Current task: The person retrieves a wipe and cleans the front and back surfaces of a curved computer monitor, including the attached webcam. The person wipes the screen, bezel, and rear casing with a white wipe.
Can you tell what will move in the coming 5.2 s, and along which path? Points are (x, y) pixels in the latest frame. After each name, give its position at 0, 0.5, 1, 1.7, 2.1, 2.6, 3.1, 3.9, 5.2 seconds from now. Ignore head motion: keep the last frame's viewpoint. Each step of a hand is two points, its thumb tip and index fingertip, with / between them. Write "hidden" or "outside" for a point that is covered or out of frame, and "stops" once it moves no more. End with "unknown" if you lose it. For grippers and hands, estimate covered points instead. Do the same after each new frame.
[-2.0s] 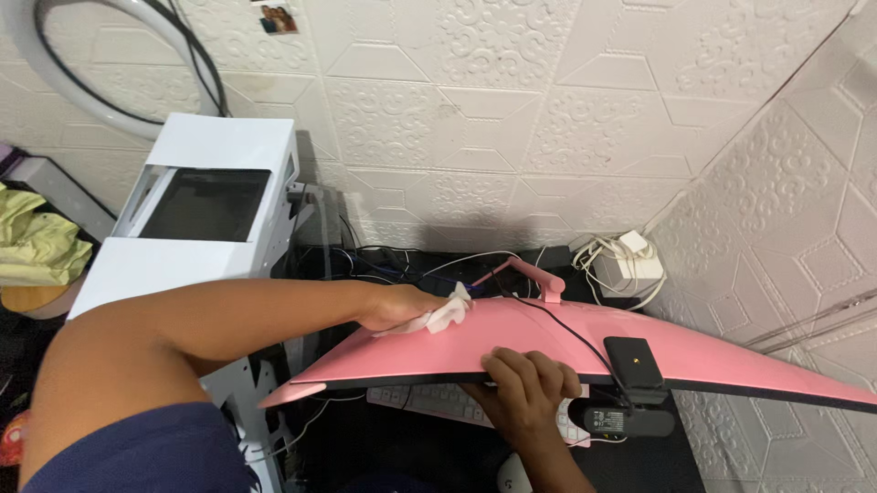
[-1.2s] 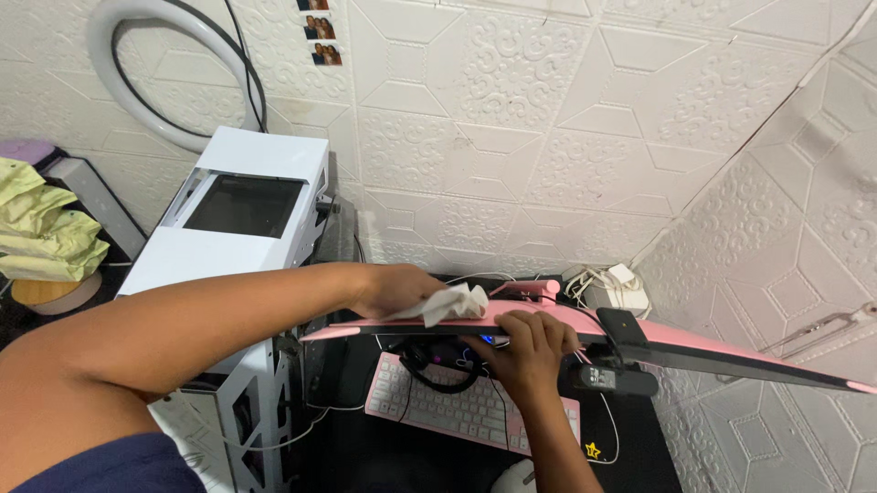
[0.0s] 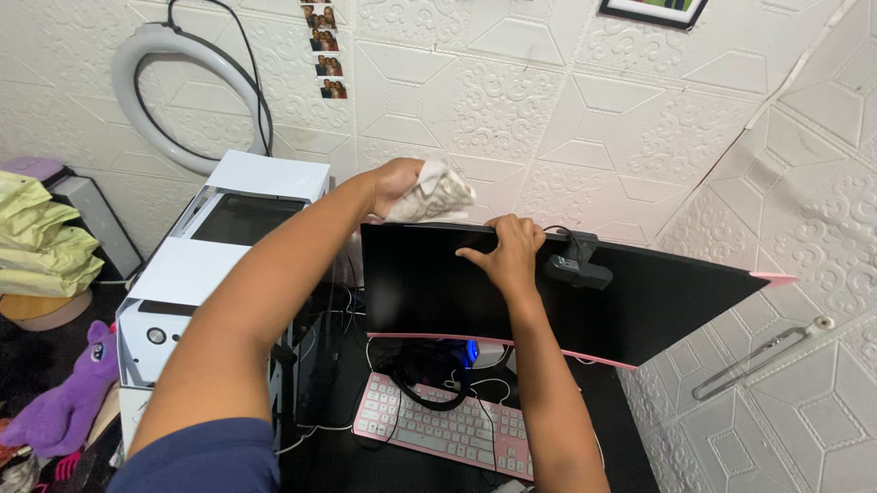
white cleaning wipe: (436, 193) (445, 185) (439, 196) (442, 238) (513, 299) (565, 305) (603, 242) (568, 230) (591, 245)
left hand: (442, 168)/(462, 189) (435, 146)/(471, 159) (417, 156)/(455, 163) (408, 205)/(449, 204) (507, 284)/(509, 265) (558, 309)/(559, 263) (547, 281)/(572, 208) (550, 275)/(558, 227) (553, 274)/(559, 222)
right hand: (460, 256)/(488, 228) (461, 249)/(490, 221) (462, 248)/(490, 220) (520, 239)/(526, 215) (555, 287)/(522, 274) (575, 303)/(577, 297) (619, 237)/(619, 223) (576, 231)/(574, 222) (591, 252)/(588, 242)

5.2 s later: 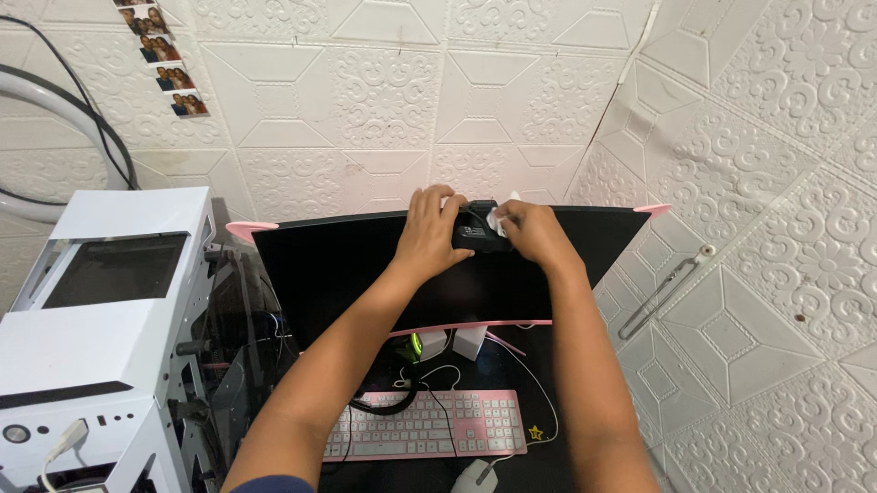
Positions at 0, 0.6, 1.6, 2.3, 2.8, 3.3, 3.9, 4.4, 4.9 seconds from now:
white cleaning wipe: (500, 216) (486, 215) (514, 221) (472, 213) (481, 193) (507, 194) (472, 218) (475, 220) (485, 223)
left hand: (469, 252)/(463, 200) (474, 253)/(460, 213) (475, 254)/(459, 223) (475, 253)/(454, 217) (470, 248)/(447, 215) (476, 252)/(446, 208) (478, 254)/(453, 206) (475, 255)/(453, 208) (476, 255)/(460, 214)
right hand: (501, 223)/(497, 214) (495, 222)/(493, 205) (525, 213)/(520, 208) (475, 225)/(469, 220) (459, 225)/(461, 214) (517, 194)/(516, 181) (476, 217)/(492, 213) (475, 222)/(491, 208) (482, 225)/(490, 207)

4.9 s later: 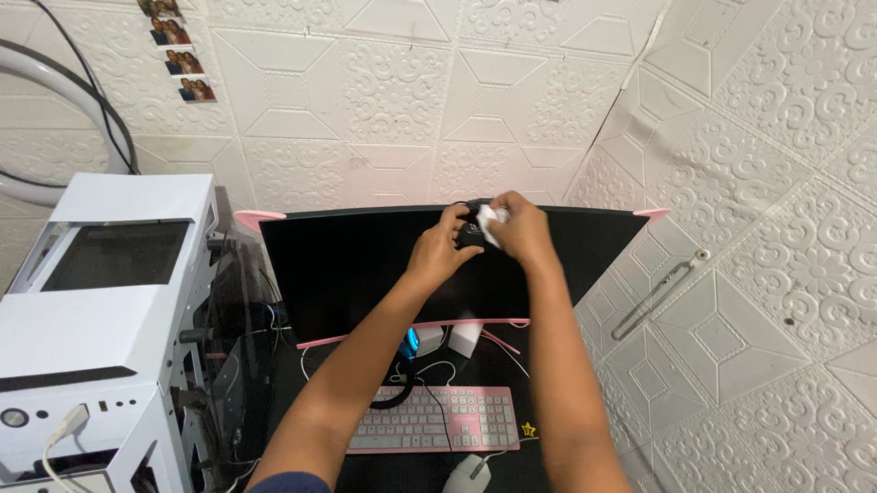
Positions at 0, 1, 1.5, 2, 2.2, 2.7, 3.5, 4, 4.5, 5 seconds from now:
white cleaning wipe: (491, 220) (461, 213) (534, 212) (516, 224) (524, 228) (518, 224) (471, 228) (455, 223) (497, 205) (479, 233)
left hand: (481, 252)/(466, 210) (464, 235)/(447, 201) (482, 253)/(464, 212) (484, 252)/(471, 221) (484, 251)/(470, 220) (490, 246)/(475, 217) (470, 249)/(449, 200) (454, 247)/(442, 205) (453, 249)/(445, 208) (464, 251)/(457, 211)
right hand: (488, 222)/(496, 204) (456, 236)/(450, 228) (543, 222)/(543, 214) (519, 224)/(517, 225) (529, 228)/(525, 229) (519, 230)/(526, 216) (473, 241)/(471, 226) (455, 234)/(458, 221) (506, 204)/(512, 200) (485, 245)/(485, 226)

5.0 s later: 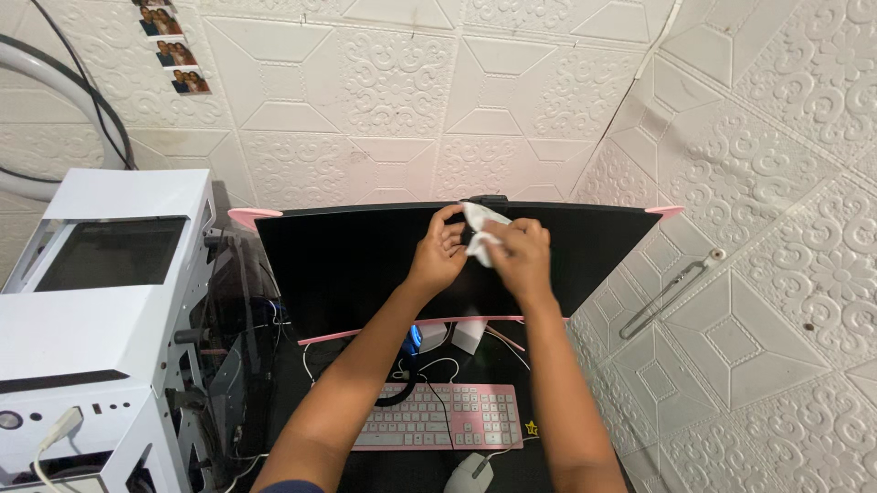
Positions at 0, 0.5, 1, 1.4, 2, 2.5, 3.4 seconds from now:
white cleaning wipe: (482, 231) (486, 225) (485, 240) (490, 242) (525, 234) (495, 244) (520, 238)
right hand: (488, 243)/(488, 225) (498, 223)/(501, 212) (479, 254)/(485, 230) (488, 245)/(492, 233) (534, 229)/(536, 224) (493, 247)/(495, 227) (522, 232)/(518, 226)

